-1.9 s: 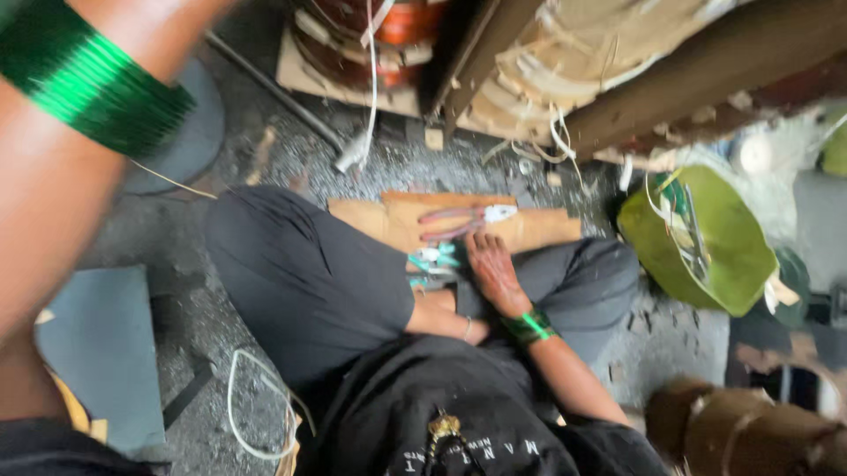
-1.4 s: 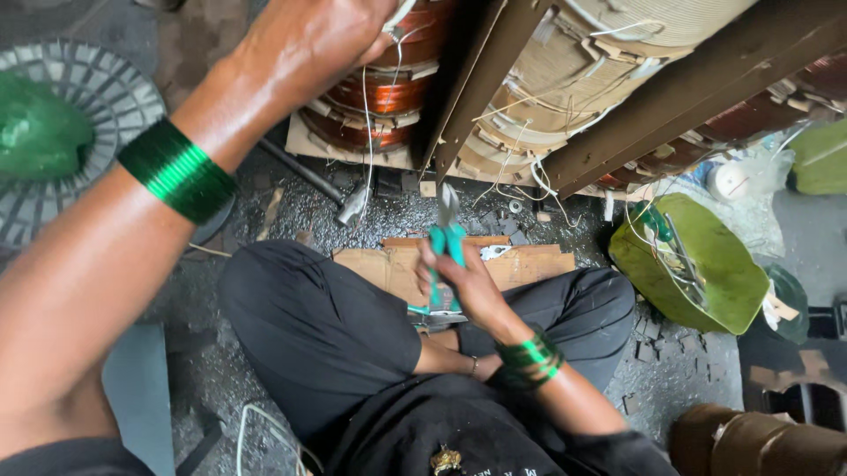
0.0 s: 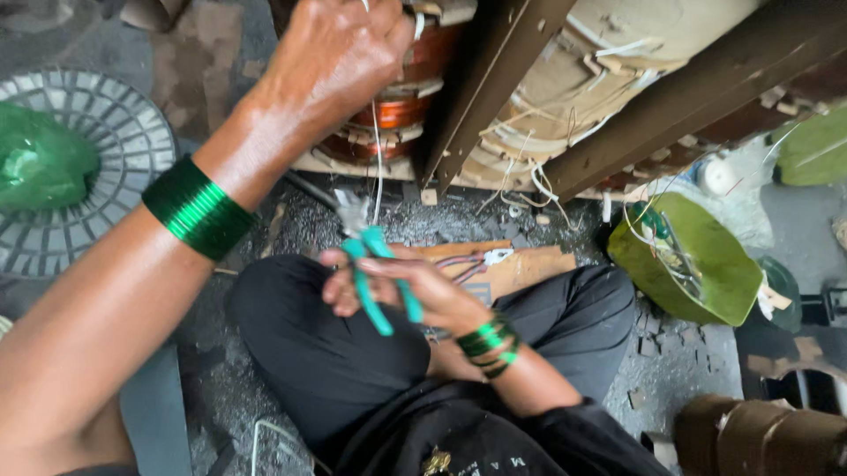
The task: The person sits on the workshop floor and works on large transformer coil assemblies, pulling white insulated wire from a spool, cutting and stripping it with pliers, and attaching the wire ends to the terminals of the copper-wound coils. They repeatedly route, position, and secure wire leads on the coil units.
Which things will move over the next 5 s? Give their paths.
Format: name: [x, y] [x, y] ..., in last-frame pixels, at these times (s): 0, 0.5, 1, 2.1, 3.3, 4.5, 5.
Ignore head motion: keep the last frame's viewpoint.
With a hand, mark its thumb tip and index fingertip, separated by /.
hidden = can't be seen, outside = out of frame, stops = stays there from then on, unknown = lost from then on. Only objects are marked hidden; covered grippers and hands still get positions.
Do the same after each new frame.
teal-handled cutting pliers: [369, 254] [463, 289] [405, 322] [398, 254] [434, 303] [467, 284] [459, 298]
long white insulation sleeving: [259, 428] [259, 428] [259, 428] [259, 428] [259, 428] [247, 469] [412, 309]
thin coil lead wire: [379, 156] [379, 156] [379, 156] [374, 175] [372, 192] stops
thin coil lead wire: hidden hidden hidden hidden [312, 81] hidden [348, 185]
right hand: [369, 253]/[337, 255] [459, 302]/[456, 301] [413, 336]/[420, 317] [391, 277]/[382, 244] [444, 313]/[434, 290] [469, 289]/[469, 275] [451, 315]/[446, 301]

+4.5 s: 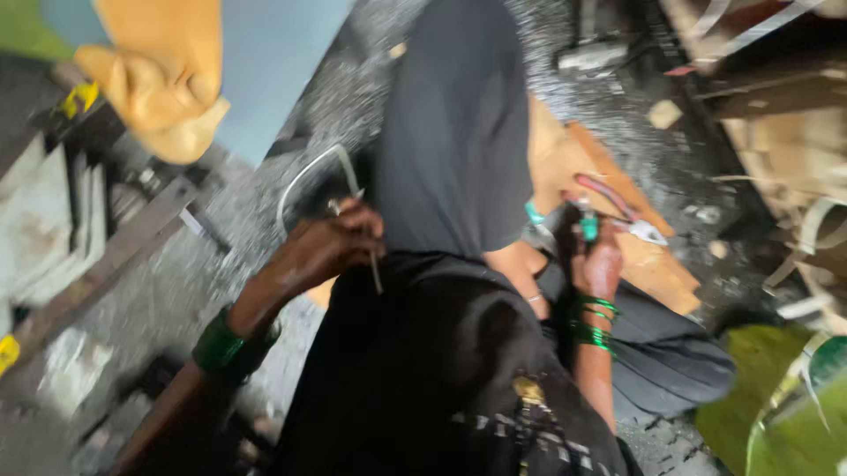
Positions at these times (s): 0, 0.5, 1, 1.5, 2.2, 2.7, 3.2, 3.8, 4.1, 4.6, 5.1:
teal-handled cutting pliers: [586, 225] [585, 231] [635, 237] [647, 237] [628, 241] [585, 234] [588, 242] [592, 244] [594, 242] [589, 240] [588, 243]
long white insulation sleeving: [311, 168] [549, 195] [545, 223] [533, 229] [540, 217] [542, 218] [548, 218] [548, 219] [553, 218] [562, 215] [564, 206]
left hand: [367, 259]/[380, 250] [580, 184]/[589, 186] [653, 202]/[681, 201] [640, 208]/[665, 210] [662, 200]/[695, 196] [671, 197]/[704, 188] [672, 179]/[707, 161] [672, 181]/[706, 158] [671, 169]/[706, 138] [678, 179]/[709, 152] [680, 185]/[720, 161]
right hand: [579, 230]/[593, 220] [556, 233]/[562, 219] [601, 240]/[625, 215] [614, 243]/[641, 209] [596, 246]/[604, 227] [561, 240]/[581, 203] [559, 237]/[572, 218] [563, 243]/[579, 231] [566, 244]/[585, 225] stops

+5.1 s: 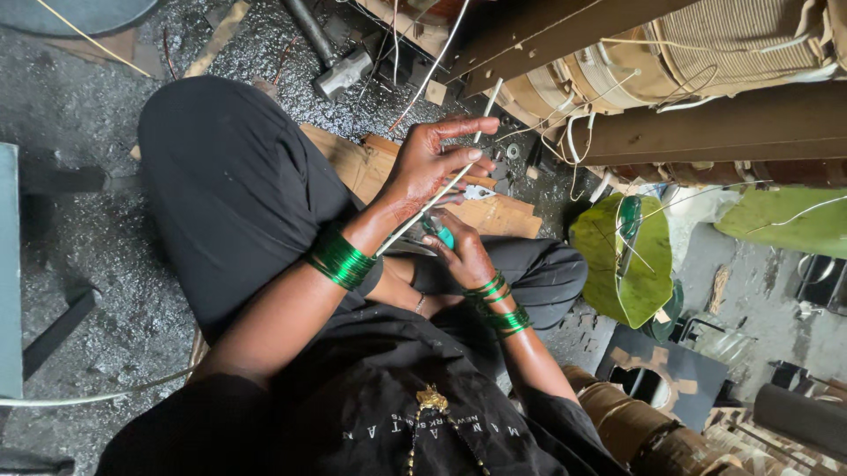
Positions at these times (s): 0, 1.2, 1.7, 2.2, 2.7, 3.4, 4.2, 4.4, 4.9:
teal-handled cutting pliers: [439, 233] [410, 239] stops
long white insulation sleeving: [400, 234] [322, 310] stops
short white sleeve piece: hidden [475, 131] [436, 108] [388, 80] [386, 80] [395, 16] outside outside outside
short white sleeve piece: hidden [381, 161] [323, 97] [333, 92] [333, 92] [310, 48] outside [306, 22] [397, 196]
thin coil lead wire: [396, 42] [396, 42] outside outside outside outside outside outside [490, 0]
left hand: [478, 157]/[494, 125] [391, 123]/[404, 108] [359, 16]/outside [380, 16]/[390, 15] [381, 20]/[391, 17] outside outside outside [431, 197]/[383, 70]
right hand: [424, 239]/[430, 210] [466, 134]/[472, 110] [388, 94]/[382, 70] [388, 94]/[385, 70] [385, 92]/[383, 67] outside outside [386, 12]/outside [374, 182]/[371, 149]

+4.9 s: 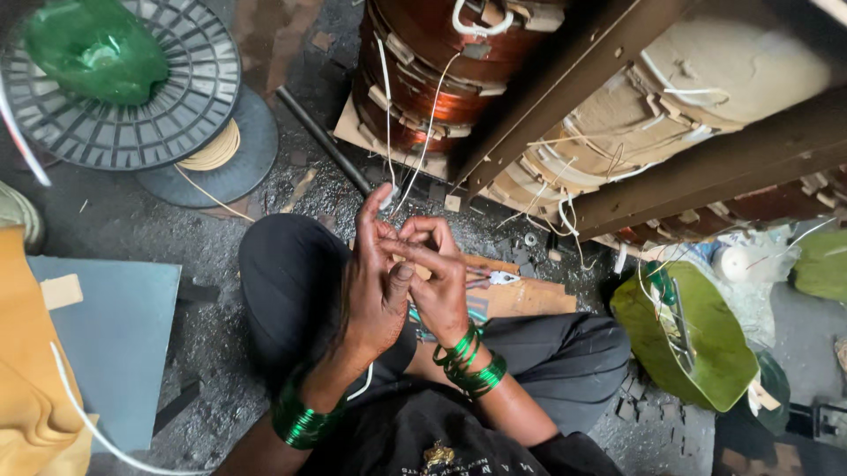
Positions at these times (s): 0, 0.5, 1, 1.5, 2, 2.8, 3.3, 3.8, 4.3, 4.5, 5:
short white sleeve piece: [404, 266] [408, 275] [388, 262] [388, 263] [406, 218] [430, 82] [433, 69] [438, 81] [436, 74] [437, 75] [441, 81]
thin coil lead wire: [430, 126] [425, 132] [429, 141] [427, 139] [429, 125] [406, 155] [408, 133] [424, 165] [447, 146] [456, 139] [470, 151]
thin coil lead wire: [389, 143] [389, 143] [389, 143] [389, 143] [389, 143] [389, 143] [389, 143] [394, 116] [380, 86] [374, 90] [352, 95]
left hand: [413, 253]/[381, 186] [409, 183]/[411, 177] [422, 202]/[426, 195] [423, 201]/[425, 194] [414, 167]/[419, 162] [428, 102]/[422, 102] [427, 85]/[423, 83] [375, 104]/[390, 104] [406, 91]/[412, 74] [408, 89]/[419, 75] [409, 92]/[418, 87]
right hand: [393, 263]/[387, 239] [410, 238]/[405, 225] [410, 237]/[429, 220] [409, 235]/[428, 222] [426, 182]/[441, 175] [416, 137]/[410, 131] [405, 130]/[400, 132] [433, 116]/[427, 113] [411, 109]/[416, 95] [419, 102]/[410, 101] [418, 105]/[401, 109]

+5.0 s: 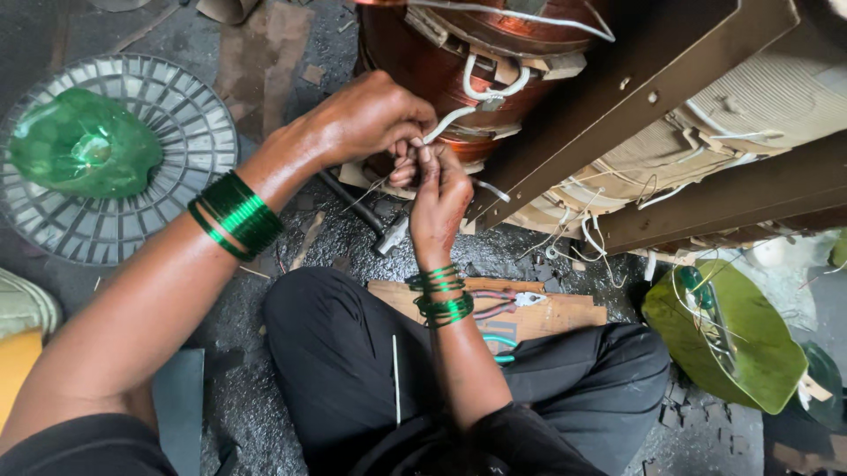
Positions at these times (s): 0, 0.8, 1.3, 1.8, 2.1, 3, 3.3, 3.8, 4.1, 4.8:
short white sleeve piece: [447, 120] [453, 119] [459, 117] [457, 117] [461, 116] stops
thin coil lead wire: [484, 186] [427, 150] [437, 148] [428, 158] [432, 148] [433, 144] [439, 145] [490, 154] [436, 153] [436, 152]
thin coil lead wire: [367, 194] [383, 180] [384, 206] [381, 207] [383, 188] hidden hidden [364, 215] [376, 211] [374, 209]
left hand: [415, 136]/[423, 130] [420, 134]/[428, 123] [422, 131]/[429, 122] [423, 132]/[431, 124] [425, 132]/[432, 122] [429, 127]/[433, 121] stops
right hand: [426, 148]/[408, 152] [422, 147]/[435, 144] [435, 143]/[421, 152] [422, 165]/[442, 158] [441, 143]/[436, 148] [430, 144]/[440, 144] [444, 142]/[435, 150] [444, 135]/[436, 141] [444, 161]/[457, 157] [436, 163]/[460, 158]

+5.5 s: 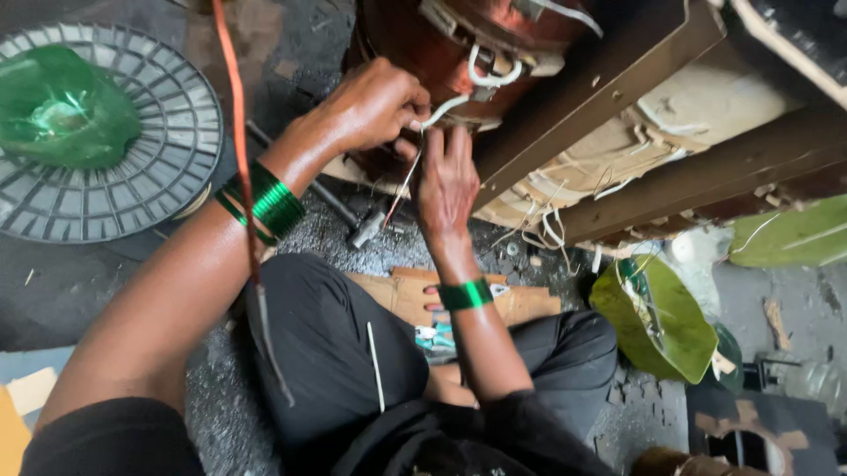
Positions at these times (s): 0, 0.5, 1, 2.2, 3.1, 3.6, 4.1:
teal-handled cutting pliers: [438, 336] [438, 336] [437, 328] [423, 169] [404, 221] [436, 319] [450, 322]
short white sleeve piece: [445, 107] [431, 111] [417, 115] [443, 108] [438, 106] [415, 117] hidden
thin coil lead wire: [417, 152] [433, 140] [448, 128] [440, 157] [417, 133] hidden hidden
thin coil lead wire: [401, 192] [413, 175] [424, 160] [429, 133] hidden hidden hidden
right hand: [412, 145]/[433, 131] [425, 234]/[423, 207] [442, 351]/[446, 321] [393, 173]/[388, 176] [368, 227]/[372, 232] [433, 345]/[434, 326] [430, 347]/[429, 320]

